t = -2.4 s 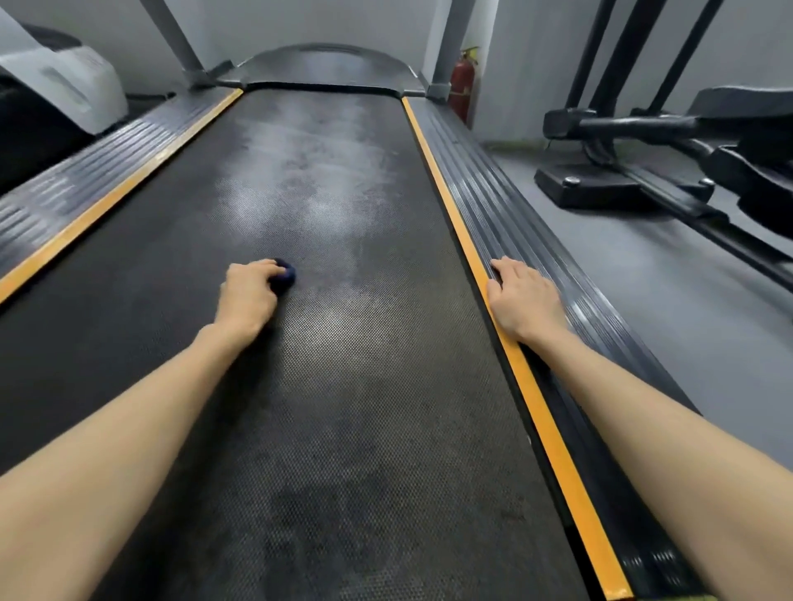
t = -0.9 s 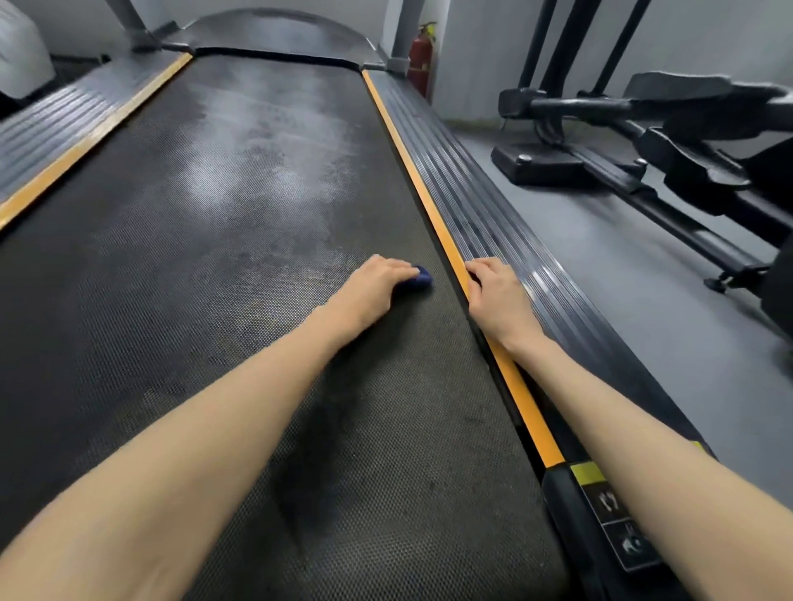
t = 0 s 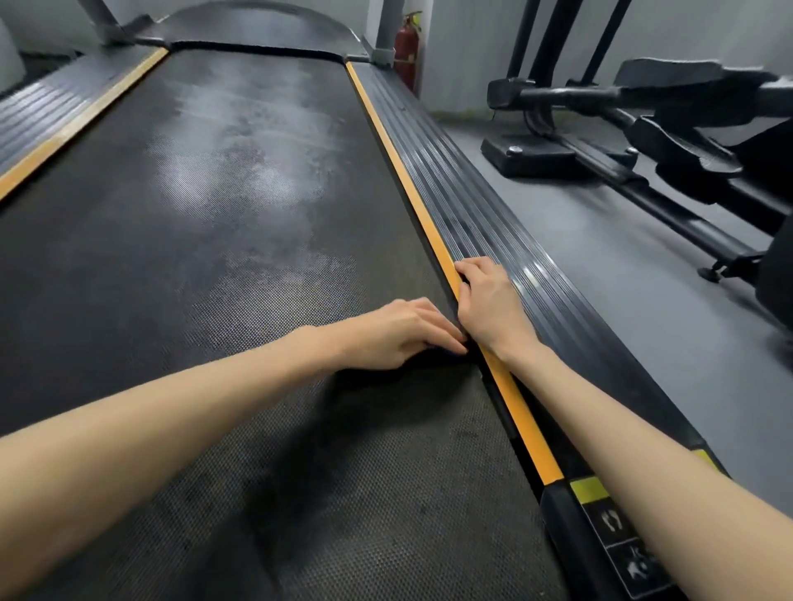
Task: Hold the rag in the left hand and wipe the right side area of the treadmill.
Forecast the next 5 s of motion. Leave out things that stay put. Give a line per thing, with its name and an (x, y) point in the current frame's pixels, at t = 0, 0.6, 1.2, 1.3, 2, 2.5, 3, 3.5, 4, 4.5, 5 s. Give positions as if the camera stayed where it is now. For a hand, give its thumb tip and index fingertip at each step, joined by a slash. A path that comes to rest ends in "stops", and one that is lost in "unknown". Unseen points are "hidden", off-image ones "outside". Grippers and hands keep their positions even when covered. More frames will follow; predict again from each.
blue rag: (422, 290) (435, 295) (347, 233) (373, 251) (399, 290) (233, 270) (420, 326) (448, 362) (421, 316) (418, 327) (481, 455)
left hand: (426, 338)/(462, 343) (407, 288)/(436, 292) (326, 237)/(352, 226) (352, 251)/(380, 243) (367, 297)/(398, 285) (244, 267)/(269, 244) (388, 322)/(422, 318) (411, 359)/(454, 359) (388, 320)/(429, 304) (417, 333)/(432, 323) (461, 464)/(490, 453)
right hand: (464, 278)/(458, 259) (463, 278)/(457, 260) (464, 277)/(457, 258) (463, 277)/(456, 259) (462, 279)/(457, 261) (463, 279)/(457, 260) (461, 279)/(456, 261) (460, 279)/(457, 262) (474, 286)/(466, 272) (481, 307)/(475, 284) (484, 307)/(477, 285)

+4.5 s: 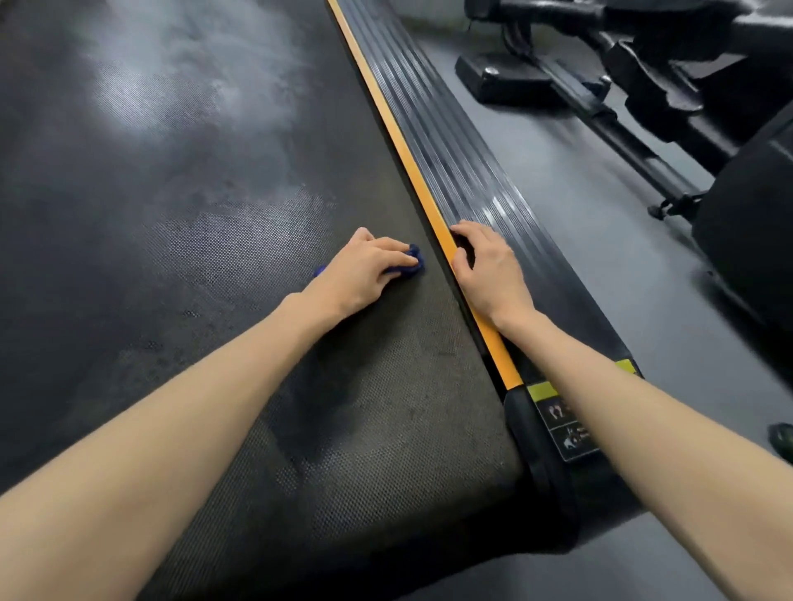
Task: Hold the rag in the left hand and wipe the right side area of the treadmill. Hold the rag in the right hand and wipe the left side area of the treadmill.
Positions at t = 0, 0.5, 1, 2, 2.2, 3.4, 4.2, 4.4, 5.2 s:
blue rag: (401, 263) (458, 370) (451, 373) (445, 344) (371, 301) (213, 455) (108, 482) (113, 458) outside
left hand: (401, 269)/(414, 259) (443, 378)/(465, 368) (441, 387)/(465, 380) (416, 353)/(447, 348) (375, 313)/(383, 287) outside/(44, 421) outside outside outside
right hand: (460, 244)/(455, 223) (462, 244)/(456, 223) (463, 245)/(456, 227) (462, 244)/(456, 227) (464, 248)/(460, 223) (207, 423)/(175, 416) (89, 443)/(62, 434) (80, 416)/(30, 425) outside

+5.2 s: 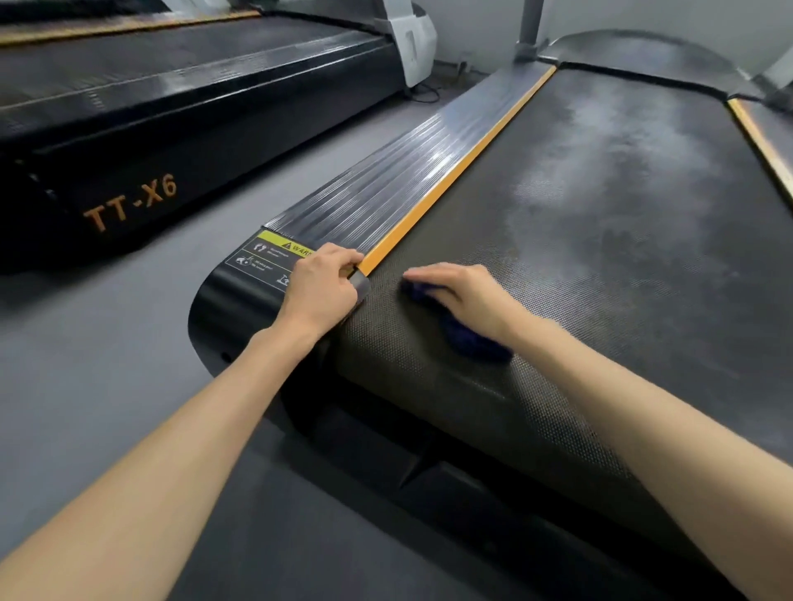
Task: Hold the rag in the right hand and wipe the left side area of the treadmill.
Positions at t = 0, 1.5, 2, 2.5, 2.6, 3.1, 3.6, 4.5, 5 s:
blue rag: (458, 325) (532, 365) (514, 357) (442, 300) (433, 309) (426, 309) (437, 318) (438, 329) (440, 348)
right hand: (432, 287)/(408, 274) (575, 339)/(563, 322) (530, 325)/(516, 309) (451, 262)/(427, 253) (426, 269)/(404, 257) (415, 268)/(392, 257) (420, 278)/(394, 272) (425, 283)/(399, 278) (453, 322)/(434, 290)

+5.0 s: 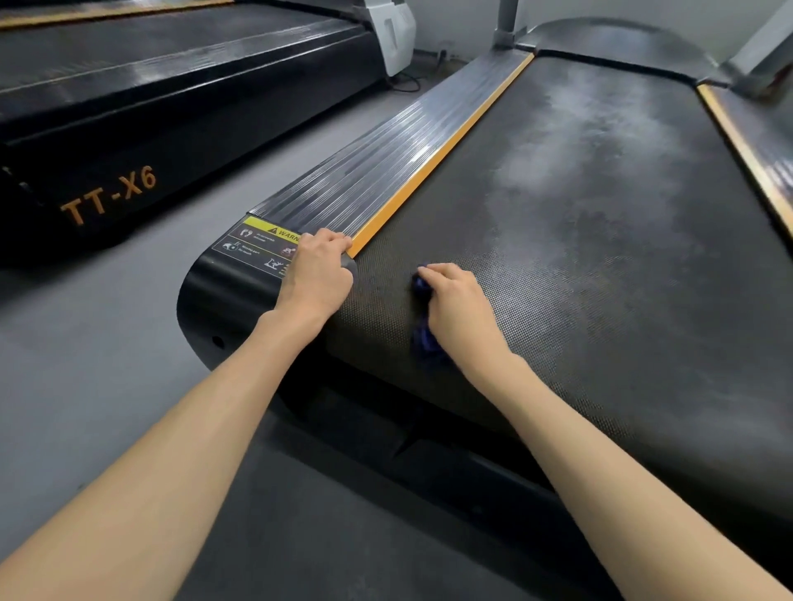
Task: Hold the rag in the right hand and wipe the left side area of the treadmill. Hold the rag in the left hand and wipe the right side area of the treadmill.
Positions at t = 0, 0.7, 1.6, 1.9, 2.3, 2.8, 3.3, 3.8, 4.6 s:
blue rag: (426, 322) (494, 329) (699, 339) (684, 302) (679, 253) outside outside outside outside
left hand: (329, 260)/(344, 231) (395, 268)/(420, 242) (634, 297)/(658, 275) (715, 334)/(701, 298) (664, 273)/(664, 262) outside outside outside outside
right hand: (438, 299)/(420, 269) (504, 302)/(489, 290) (703, 282)/(696, 270) outside outside outside outside outside outside

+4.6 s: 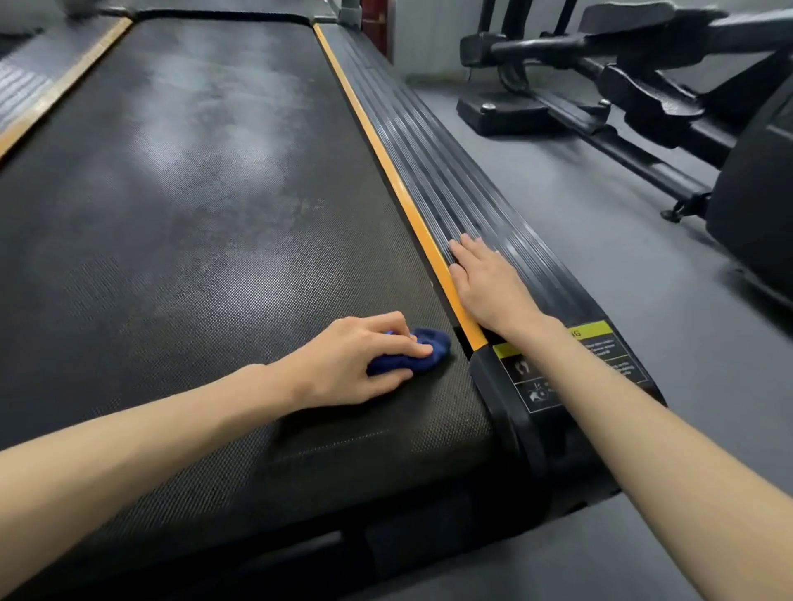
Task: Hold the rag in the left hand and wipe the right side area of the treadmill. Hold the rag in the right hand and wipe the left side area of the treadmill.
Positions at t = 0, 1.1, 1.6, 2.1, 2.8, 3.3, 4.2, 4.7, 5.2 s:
blue rag: (411, 353) (396, 326) (439, 393) (412, 387) (372, 310) (434, 367) (268, 348) (258, 361) (268, 306)
left hand: (410, 372)/(426, 353) (403, 325)/(402, 313) (437, 417)/(446, 408) (414, 396)/(426, 382) (344, 311)/(383, 294) (395, 360)/(442, 347) (292, 322)/(302, 303) (282, 303)/(283, 275) (170, 276)/(206, 270)
right hand: (453, 263)/(453, 235) (464, 279)/(460, 252) (462, 279)/(459, 253) (464, 279)/(460, 254) (464, 281)/(460, 255) (463, 281)/(461, 255) (465, 281)/(461, 257) (468, 281)/(463, 264) (223, 315)/(247, 288)

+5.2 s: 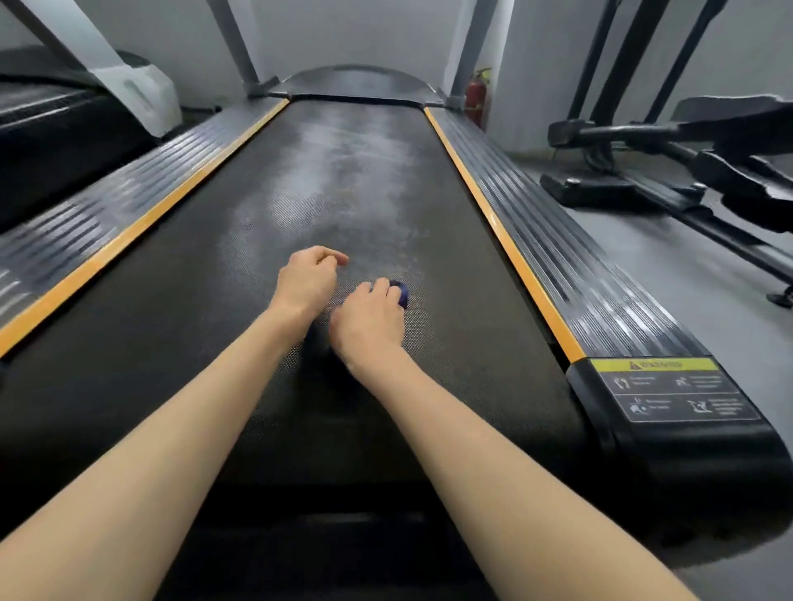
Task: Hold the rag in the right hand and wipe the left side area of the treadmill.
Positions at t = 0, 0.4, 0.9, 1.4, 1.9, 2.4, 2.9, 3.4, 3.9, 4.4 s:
blue rag: (392, 296) (438, 278) (388, 258) (341, 255) (158, 292) (144, 288) (58, 354) (144, 387) (249, 364) (346, 360)
left hand: (328, 259)/(352, 260) (278, 272)/(306, 261) (220, 278)/(252, 266) (175, 278)/(211, 263) (80, 285)/(114, 270) outside outside (52, 313)/(64, 301) (183, 299)/(198, 286) (250, 311)/(264, 304)
right hand: (355, 298)/(372, 283) (439, 269)/(437, 264) (396, 254)/(387, 250) (345, 247)/(339, 241) (191, 303)/(153, 295) (169, 282)/(123, 273) (93, 370)/(24, 340) (185, 417)/(126, 386) (274, 392)/(240, 359) (376, 389)/(341, 357)

